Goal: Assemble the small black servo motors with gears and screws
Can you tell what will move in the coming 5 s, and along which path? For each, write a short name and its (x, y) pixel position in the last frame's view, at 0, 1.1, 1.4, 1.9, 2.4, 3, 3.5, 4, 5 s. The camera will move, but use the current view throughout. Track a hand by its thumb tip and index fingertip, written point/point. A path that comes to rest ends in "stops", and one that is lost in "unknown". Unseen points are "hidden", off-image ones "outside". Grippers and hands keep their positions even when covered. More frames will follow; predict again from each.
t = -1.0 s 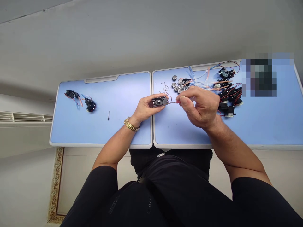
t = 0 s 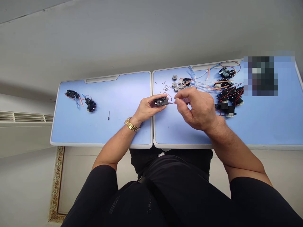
black servo motor body with white gears and wires: (160, 102) (164, 107) stops
black plastic servo cover: (160, 100) (164, 105) stops
left hand: (168, 109)/(168, 96) (171, 114)/(172, 103) stops

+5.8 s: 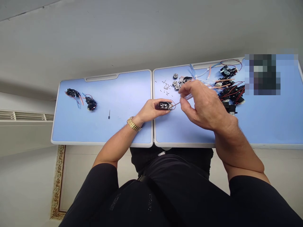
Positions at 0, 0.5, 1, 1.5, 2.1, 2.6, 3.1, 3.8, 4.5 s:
screwdriver with clear and red handle: (184, 100) (184, 99) (191, 93) (187, 92) (194, 86) hidden hidden hidden hidden
black servo motor body with white gears and wires: (164, 106) (164, 105) (164, 104) (165, 108) (166, 99) (164, 102) (163, 104) stops
black plastic servo cover: (164, 103) (164, 103) (163, 102) (164, 106) (166, 97) (164, 100) (163, 102) (164, 104) (166, 102)
left hand: (171, 114)/(172, 103) (170, 113)/(172, 102) (170, 112)/(171, 102) (171, 116)/(174, 105) (173, 103)/(171, 94) (170, 108)/(169, 98) (172, 112)/(168, 104) (172, 113)/(170, 107) (171, 111)/(166, 110)
right hand: (182, 99)/(177, 96) (184, 100)/(175, 95) (192, 92)/(188, 83) (187, 91)/(184, 84) (195, 84)/(192, 72) (184, 91)/(179, 89) (166, 108)/(168, 104) (165, 109)/(164, 106) (168, 106)/(165, 99)

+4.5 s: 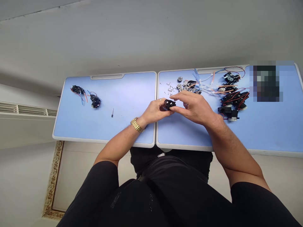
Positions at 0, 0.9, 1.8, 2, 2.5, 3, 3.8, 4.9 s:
black servo motor body with white gears and wires: (169, 105) (168, 109) (170, 107) (170, 106) (171, 107) (171, 108) (168, 113) (163, 114)
black plastic servo cover: (170, 103) (170, 107) (172, 105) (172, 104) (174, 100) stops
left hand: (174, 112)/(170, 111) (174, 114)/(172, 112) (176, 115)/(172, 112) (176, 115)/(172, 112) (175, 115)/(174, 108) (176, 117)/(175, 109) (170, 100)/(175, 111) (170, 100)/(168, 106)
right hand: (172, 107)/(169, 101) (172, 106)/(173, 109) (171, 110)/(169, 106) (171, 109)/(169, 105) (175, 103)/(175, 101) (175, 99)/(178, 104) (176, 100)/(177, 100) (172, 105)/(174, 98)

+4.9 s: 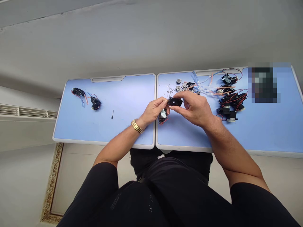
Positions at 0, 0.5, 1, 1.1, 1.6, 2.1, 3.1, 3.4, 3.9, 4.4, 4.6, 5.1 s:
black servo motor body with white gears and wires: (163, 115) (162, 114) (160, 115) (160, 115) (158, 115) (159, 115) (154, 115) stops
black plastic servo cover: (175, 102) (175, 102) (173, 102) (173, 102) (173, 103) (170, 106) stops
left hand: (169, 101)/(167, 108) (168, 100)/(167, 105) (168, 100)/(164, 106) (167, 100)/(163, 107) (166, 100)/(162, 105) stops
right hand: (171, 106)/(173, 100) (170, 107)/(172, 101) (171, 106)/(170, 100) (169, 107)/(170, 100) (168, 108)/(171, 101) (164, 109)/(166, 98) (165, 110)/(164, 99) (164, 112)/(164, 98) (169, 111)/(164, 98) (169, 109)/(163, 99) (169, 109)/(162, 100) (169, 113)/(162, 100)

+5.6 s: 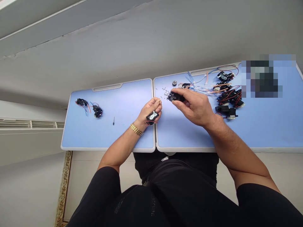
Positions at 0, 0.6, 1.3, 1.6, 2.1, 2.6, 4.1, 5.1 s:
black servo motor body with white gears and wires: (152, 117) (153, 114) (153, 112) (154, 112) (153, 112) (154, 113) (158, 114) (172, 107)
black plastic servo cover: (176, 97) (172, 104) (192, 115) (190, 106) (197, 115) (198, 121) (188, 107) (188, 107)
right hand: (173, 103)/(170, 93) (172, 108)/(171, 102) (191, 114)/(192, 109) (191, 106)/(191, 102) (194, 115)/(195, 111) (196, 121)/(197, 116) (157, 125)/(161, 115) (171, 115)/(173, 109)

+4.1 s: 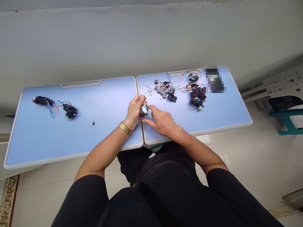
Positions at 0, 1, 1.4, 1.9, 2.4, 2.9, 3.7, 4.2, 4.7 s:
screwdriver with clear and red handle: hidden hidden hidden hidden hidden hidden (188, 103) (168, 108) (166, 106)
black servo motor body with white gears and wires: (144, 110) (156, 103) (166, 107) (193, 107) (191, 99) (189, 100) (189, 103) stops
left hand: (147, 93)/(144, 100) (150, 97)/(147, 102) (154, 100)/(151, 104) (158, 103)/(154, 107) (158, 104)/(155, 108) (159, 105)/(155, 109) (160, 106)/(156, 107) (135, 97)/(134, 99) (79, 112)/(68, 109)
right hand: (143, 121)/(146, 111) (156, 109)/(157, 105) (164, 112)/(168, 110) (191, 112)/(195, 108) (190, 105)/(194, 100) (188, 106)/(191, 99) (213, 83)/(181, 95) (167, 95)/(164, 103) (162, 102)/(162, 101)

